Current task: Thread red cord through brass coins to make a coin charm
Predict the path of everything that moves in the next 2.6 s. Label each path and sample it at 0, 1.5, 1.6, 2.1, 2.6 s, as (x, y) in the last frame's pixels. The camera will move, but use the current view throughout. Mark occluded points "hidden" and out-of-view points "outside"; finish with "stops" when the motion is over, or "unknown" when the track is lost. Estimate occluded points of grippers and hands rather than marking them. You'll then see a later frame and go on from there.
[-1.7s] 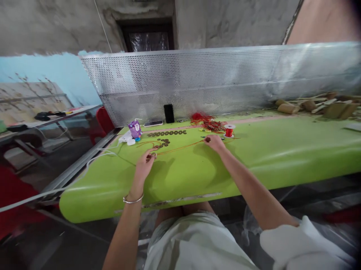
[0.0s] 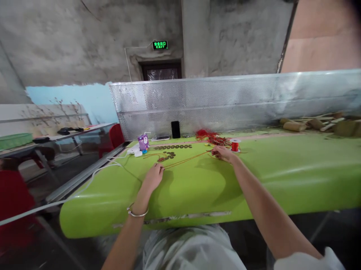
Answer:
length of red cord: (188, 159) hidden (191, 163) (186, 165) (179, 157)

